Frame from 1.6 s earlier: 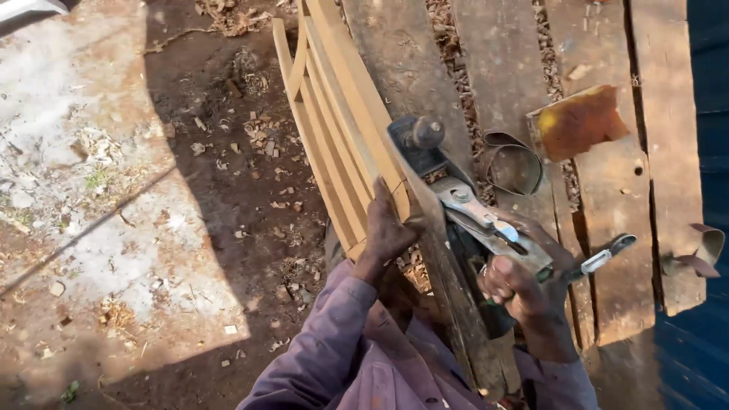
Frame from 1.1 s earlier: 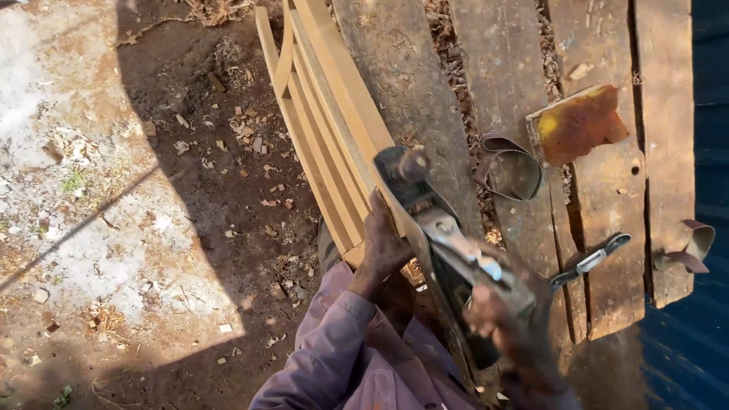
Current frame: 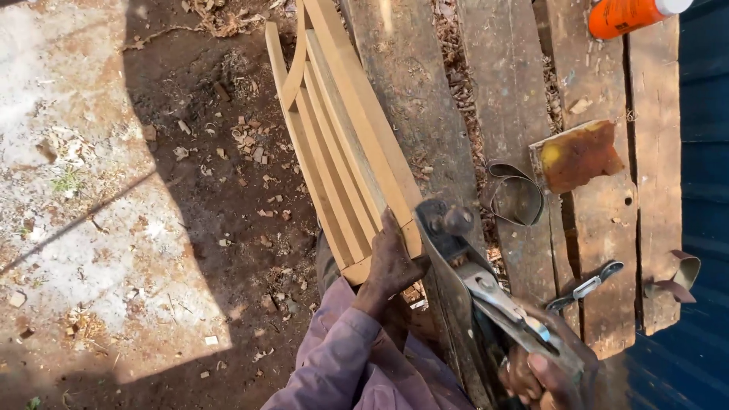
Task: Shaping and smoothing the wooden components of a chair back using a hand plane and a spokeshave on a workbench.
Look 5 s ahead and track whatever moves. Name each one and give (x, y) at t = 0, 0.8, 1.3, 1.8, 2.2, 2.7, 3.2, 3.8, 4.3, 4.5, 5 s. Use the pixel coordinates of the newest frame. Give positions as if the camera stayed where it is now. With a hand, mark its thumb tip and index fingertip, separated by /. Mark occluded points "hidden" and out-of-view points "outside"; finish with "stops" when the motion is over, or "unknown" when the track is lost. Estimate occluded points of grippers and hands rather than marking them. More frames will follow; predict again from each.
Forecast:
metal hand plane: (484, 305) (473, 212) (473, 316) (444, 288) (467, 232) (430, 274) (455, 290) (449, 325) (450, 285) (470, 240) (465, 255)
slatted wooden chair back: (342, 141) (341, 153) (352, 188) (352, 173) (354, 162) (357, 175) (366, 178) (362, 170) stops
left hand: (428, 254)/(397, 212) (440, 261)/(405, 219) (421, 216)/(400, 221) (402, 209)/(399, 219) (411, 215)/(393, 198) (402, 218)/(391, 213) (404, 216)/(391, 216) (403, 214)/(390, 201) (408, 221)/(395, 210) (405, 216)/(397, 206) (395, 210)/(391, 208)
right hand: (527, 349)/(517, 297) (519, 279)/(514, 219) (489, 370)/(501, 319) (448, 351)/(480, 317) (460, 300)/(478, 258) (440, 326)/(443, 340) (456, 335)/(471, 308) (458, 350)/(469, 321) (453, 341)/(470, 305) (474, 300)/(492, 260) (466, 311)/(480, 284)

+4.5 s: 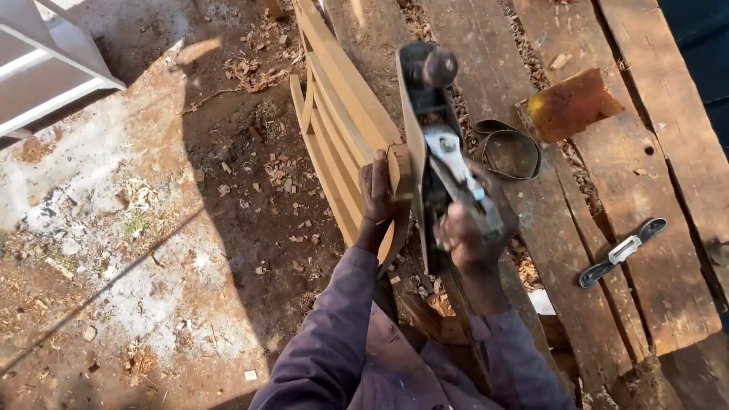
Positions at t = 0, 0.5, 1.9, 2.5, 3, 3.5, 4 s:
metal hand plane: (442, 157) (442, 176) (427, 199) (478, 196) (424, 184) (428, 165) (422, 148)
left hand: (394, 170)/(379, 151) (388, 171)/(378, 159) (396, 175)/(380, 157) (399, 174)/(381, 155) (396, 174)/(379, 162) (404, 179)/(381, 164) (408, 183)/(383, 162)
right hand: (458, 219)/(469, 176) (453, 234)/(463, 203) (439, 247)/(452, 220) (513, 257)/(514, 213) (449, 235)/(454, 198) (449, 209)/(449, 176) (444, 191)/(446, 159)

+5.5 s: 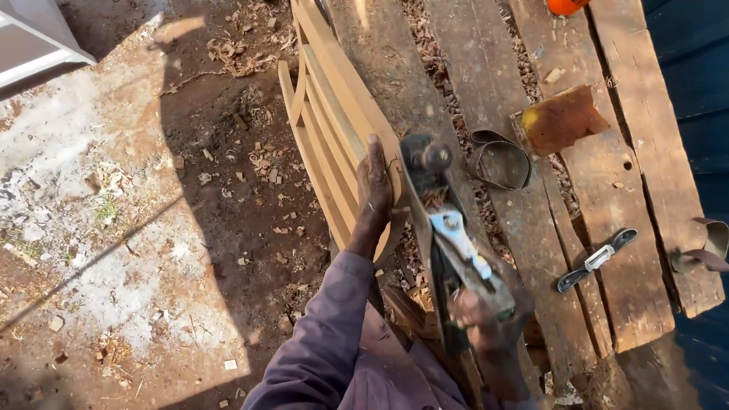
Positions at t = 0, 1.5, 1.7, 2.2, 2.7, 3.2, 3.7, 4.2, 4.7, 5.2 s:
metal hand plane: (447, 239) (460, 151) (451, 226) (441, 199) (446, 190) (441, 202) (442, 132) (439, 274) (433, 269) (432, 265)
slatted wooden chair back: (341, 130) (341, 129) (344, 126) (336, 123) (333, 111) (327, 121) (337, 121) (332, 140) stops
left hand: (374, 140)/(381, 176) (375, 141)/(396, 163) (373, 137)/(389, 168) (372, 139)/(385, 178) (373, 140)/(394, 168) (374, 144)/(407, 163) (383, 134)/(406, 153) (369, 144)/(385, 182) (374, 144)/(382, 185) (377, 144)/(404, 178)
right hand: (479, 293)/(495, 262) (486, 182)/(491, 144) (477, 282)/(487, 236) (477, 234)/(472, 203) (477, 221)/(470, 186) (477, 216)/(468, 186) (479, 152)/(471, 130) (452, 326)/(458, 311) (453, 321)/(471, 282) (457, 303)/(460, 264)

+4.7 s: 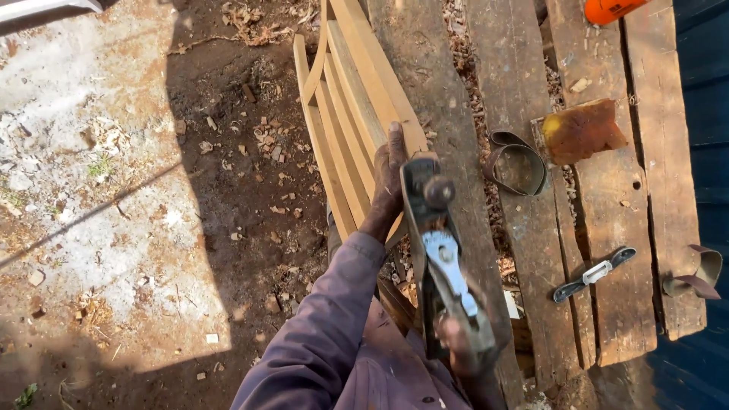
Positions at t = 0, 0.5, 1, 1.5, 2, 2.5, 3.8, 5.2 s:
metal hand plane: (441, 257) (440, 253) (487, 151) (456, 213) (454, 194) (453, 170) (487, 220) (468, 169)
slatted wooden chair back: (357, 117) (354, 115) (357, 113) (352, 110) (342, 104) (347, 107) (347, 98) (377, 128)
left hand: (398, 124)/(400, 168) (398, 127)/(419, 166) (402, 125)/(419, 164) (394, 126)/(424, 158) (391, 129)/(421, 150) (396, 130)/(420, 155) (389, 127)/(402, 161) (410, 114)/(413, 139)
right hand: (456, 310)/(477, 273) (461, 293)/(467, 256) (508, 187)/(515, 153) (482, 258)/(483, 226) (494, 228)/(487, 194) (495, 177)/(481, 155) (534, 234)/(515, 204) (473, 211)/(487, 173)

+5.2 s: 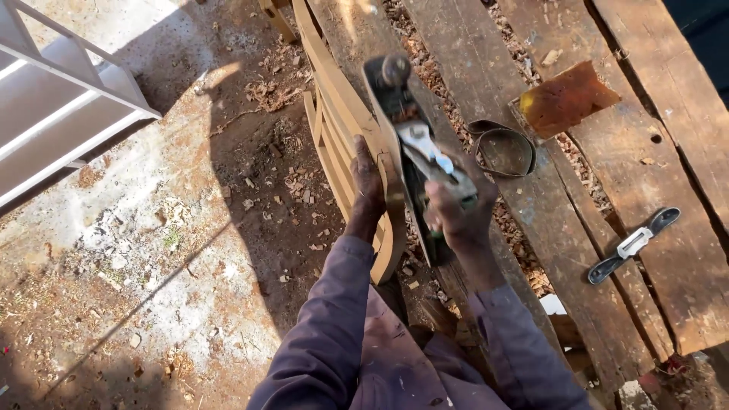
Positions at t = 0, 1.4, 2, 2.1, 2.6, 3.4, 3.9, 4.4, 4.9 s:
metal hand plane: (416, 155) (420, 243) (417, 189) (418, 230) (435, 227) (387, 137) (446, 207) (455, 201) (433, 138)
slatted wooden chair back: (347, 142) (327, 139) (335, 135) (331, 134) (322, 139) (336, 143) (332, 134) stops
left hand: (367, 122)/(388, 145) (359, 141)/(372, 175) (368, 141)/(401, 167) (369, 136)/(403, 164) (360, 138)/(380, 171) (377, 152)/(380, 151) (367, 146)/(399, 166) (367, 144)/(404, 158) (363, 141)/(371, 173)
right hand: (427, 191)/(439, 155) (447, 277)/(451, 244) (437, 221)/(444, 186) (440, 253)/(446, 216) (469, 244)/(463, 207) (402, 129)/(413, 118) (490, 221)/(478, 190) (500, 200)/(485, 179) (470, 141)/(458, 121)

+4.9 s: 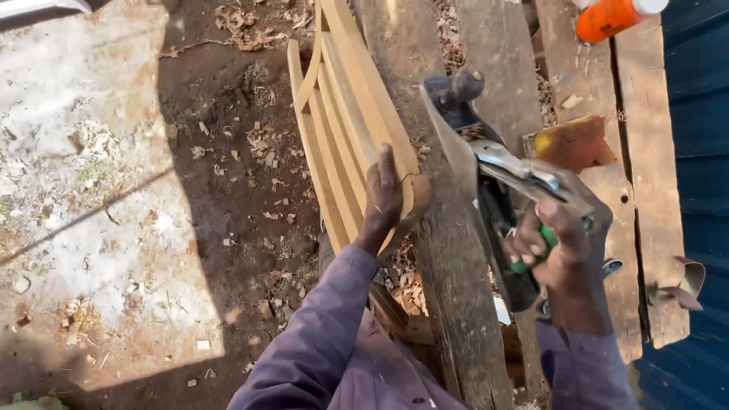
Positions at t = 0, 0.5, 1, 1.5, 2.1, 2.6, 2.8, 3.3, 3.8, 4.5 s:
metal hand plane: (490, 180) (451, 212) (447, 193) (476, 201) (433, 171) (429, 136) (462, 147) (468, 251) (431, 223) (436, 261)
slatted wooden chair back: (351, 126) (343, 115) (336, 119) (352, 121) (346, 121) (350, 112) (343, 120) (356, 137) (353, 135) (347, 132)
left hand: (387, 145)/(387, 180) (384, 153)/(414, 172) (383, 157)/(405, 180) (384, 147)/(406, 174) (384, 155)/(396, 180) (394, 143)/(422, 159) (390, 139)/(408, 166) (385, 142)/(399, 163) stops
right hand: (537, 200)/(519, 169) (494, 232)/(477, 204) (496, 199)/(483, 180) (515, 234)/(511, 199) (464, 176)/(448, 159) (459, 132)/(451, 124) (500, 165)/(495, 134) (485, 292)/(492, 254) (447, 267)/(459, 230) (458, 301)/(465, 260)

